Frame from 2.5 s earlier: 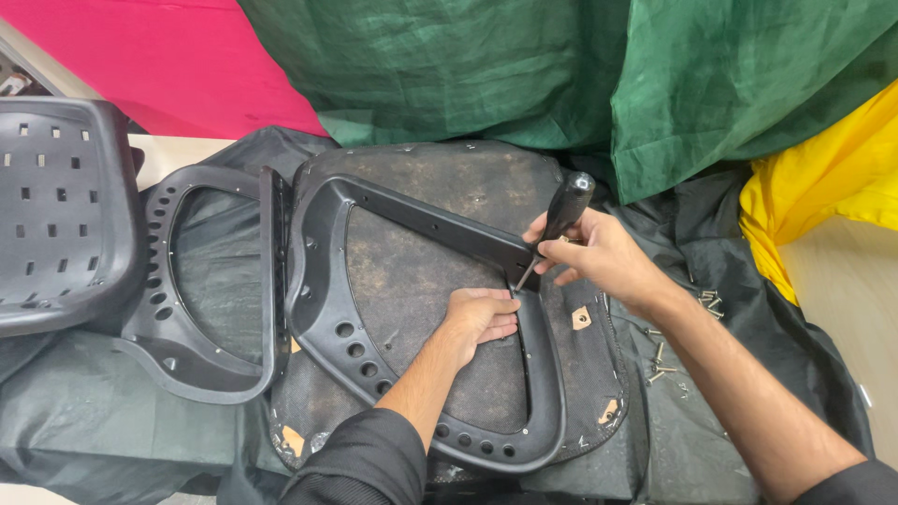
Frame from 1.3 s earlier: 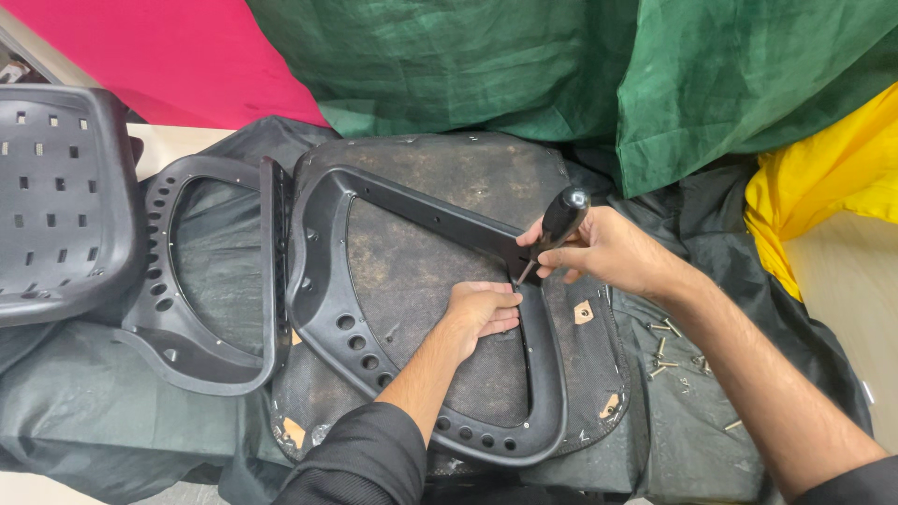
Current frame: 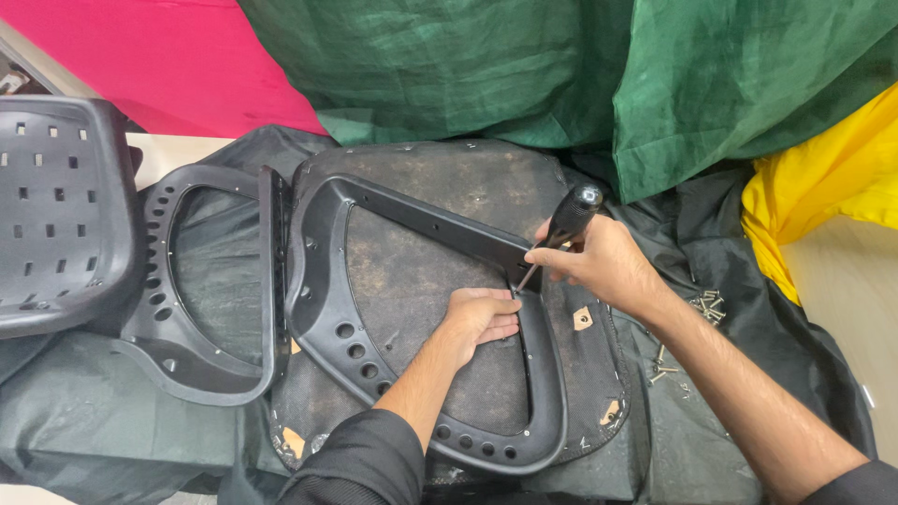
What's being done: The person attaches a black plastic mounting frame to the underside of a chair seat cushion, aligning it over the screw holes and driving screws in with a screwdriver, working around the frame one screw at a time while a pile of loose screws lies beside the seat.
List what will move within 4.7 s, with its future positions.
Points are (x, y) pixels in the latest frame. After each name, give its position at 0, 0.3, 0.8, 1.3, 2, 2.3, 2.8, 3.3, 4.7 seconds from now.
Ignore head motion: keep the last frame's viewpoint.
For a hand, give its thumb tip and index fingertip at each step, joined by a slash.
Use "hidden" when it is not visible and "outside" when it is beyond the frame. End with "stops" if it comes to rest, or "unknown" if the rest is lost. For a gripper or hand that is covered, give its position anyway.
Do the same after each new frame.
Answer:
black plastic armrest frame: (421, 320) (421, 320) (422, 320) (422, 318) (388, 322) (336, 321) (326, 311) (326, 311) (401, 288)
black-handled screwdriver: (556, 237) (549, 237) (533, 243) (579, 220) (621, 326) (545, 337) stops
left hand: (516, 303)/(511, 298) (516, 304)/(511, 298) (517, 302)/(512, 296) (516, 301)/(510, 295) (475, 289)/(477, 289) (428, 300)/(412, 281) (388, 305)/(385, 292) (302, 338)/(303, 320) (354, 333)/(284, 311)
right hand: (532, 259)/(540, 252) (542, 257)/(530, 242) (523, 258)/(537, 241) (555, 230)/(562, 215) (614, 319)/(614, 322) (613, 320)/(607, 324) (591, 343)/(601, 337) (606, 334)/(608, 334) (482, 353)/(488, 345)

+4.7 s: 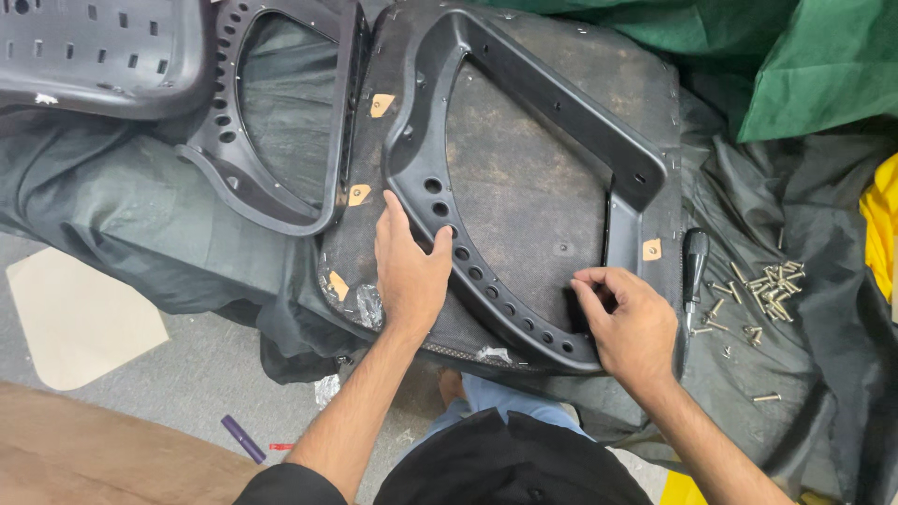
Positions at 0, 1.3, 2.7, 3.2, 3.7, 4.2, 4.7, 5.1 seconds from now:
black plastic armrest frame: (516, 194) (532, 259) (528, 258) stops
left hand: (449, 232)/(383, 192) (526, 323)/(494, 320) (533, 274)/(500, 307) (530, 272)/(492, 302) (531, 275)/(500, 290) (529, 272)/(493, 300) stops
right hand: (578, 284)/(584, 279) (524, 342)/(521, 344) (514, 329)/(515, 323) (510, 329)/(503, 328) (506, 330)/(506, 331) (506, 327)/(499, 332) (506, 328)/(506, 338) (507, 331)/(505, 343)

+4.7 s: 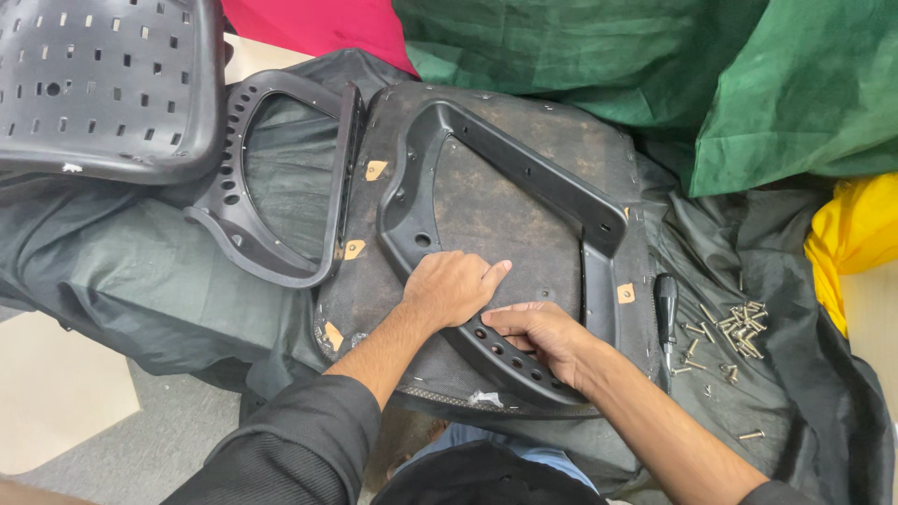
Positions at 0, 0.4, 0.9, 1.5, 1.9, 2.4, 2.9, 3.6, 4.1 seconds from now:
black-handled screwdriver: (668, 337) (668, 337) (668, 337) (669, 341) (682, 336) (576, 233) (523, 241) (539, 239) (536, 249)
left hand: (506, 265)/(475, 294) (507, 266)/(475, 293) (506, 270)/(473, 298) (503, 270)/(472, 299) (504, 275)/(478, 314) (479, 297)/(469, 305) (470, 319)/(472, 313) stops
right hand: (487, 317)/(488, 327) (489, 321)/(487, 333) (677, 303)/(672, 305) (662, 316)/(670, 321) (673, 323)/(677, 331) (572, 230)/(564, 225) (519, 241)/(516, 234) (533, 245)/(528, 235) (527, 253)/(525, 241)

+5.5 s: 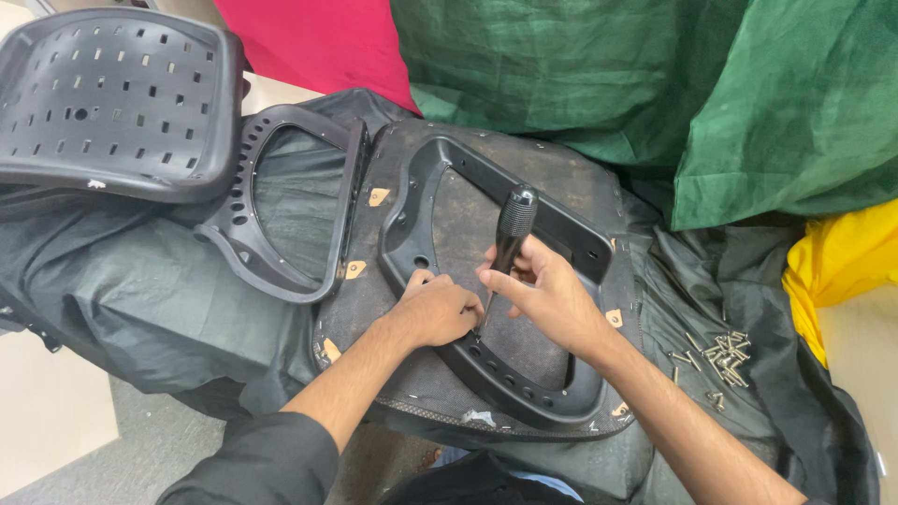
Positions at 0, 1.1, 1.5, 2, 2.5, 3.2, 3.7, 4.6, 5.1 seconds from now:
black-handled screwdriver: (504, 261) (509, 264) (521, 266) (513, 264) (513, 265) (507, 269) (510, 268) (523, 275) (519, 271)
left hand: (475, 314)/(476, 327) (492, 312)/(469, 334) stops
right hand: (484, 275)/(488, 259) (492, 281)/(491, 262) (496, 284)/(511, 284) (496, 286)/(503, 274) (501, 285)/(492, 273) (494, 290)/(495, 276) (504, 290)/(490, 274) (499, 298)/(510, 293) (509, 293)/(499, 279)

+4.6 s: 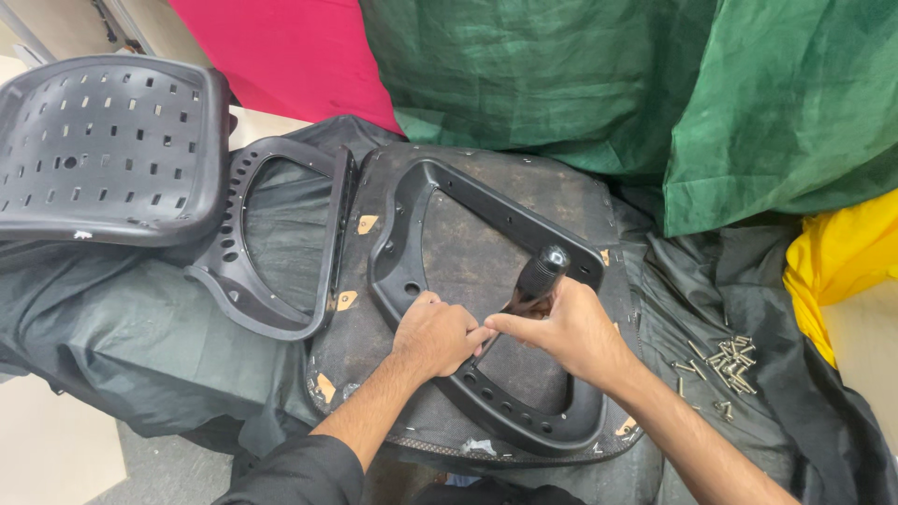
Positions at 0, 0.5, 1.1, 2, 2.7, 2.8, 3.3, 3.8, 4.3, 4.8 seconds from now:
black-handled screwdriver: (519, 300) (514, 296) (508, 303) (497, 300) (494, 297) (495, 298) (504, 298) (494, 302) (716, 331) (649, 357)
right hand: (496, 325)/(507, 319) (505, 321)/(494, 306) (501, 329)/(483, 309) (497, 322)/(485, 306) (490, 320)/(484, 301) (486, 323)/(488, 305) (498, 319)/(480, 301) (484, 321)/(486, 300) (699, 319)/(708, 332) (716, 387)/(714, 384)

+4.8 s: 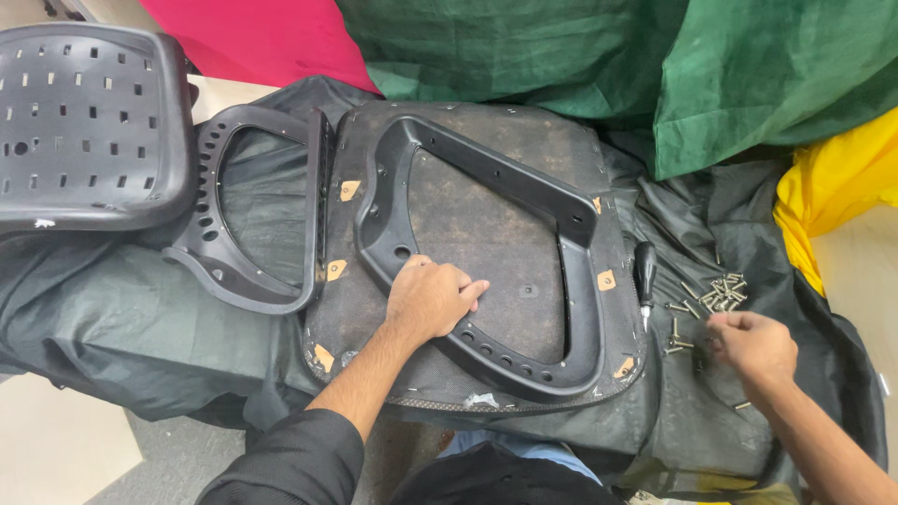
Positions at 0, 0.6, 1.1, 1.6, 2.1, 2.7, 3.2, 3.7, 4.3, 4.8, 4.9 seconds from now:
black plastic armrest frame: (478, 261) (481, 261) (479, 266) (483, 270) (520, 279) stops
small silver screw: hidden (695, 365) (709, 346) (634, 260) (468, 282) (452, 284) stops
left hand: (487, 288)/(467, 313) (488, 286)/(467, 311) (485, 283)/(468, 309) (496, 295)/(474, 322) (534, 332)/(505, 335) (534, 334)/(502, 339) (535, 332)/(505, 334) (533, 335)/(502, 345) stops
right hand: (710, 326)/(709, 323) (698, 366)/(702, 373) (709, 345)/(711, 353) (643, 261)/(639, 259) (472, 278)/(469, 283) (458, 281)/(458, 285) (457, 282)/(469, 280) (459, 286)/(472, 286) (456, 289)/(467, 295) (490, 254)/(494, 264) (572, 220)/(571, 229)

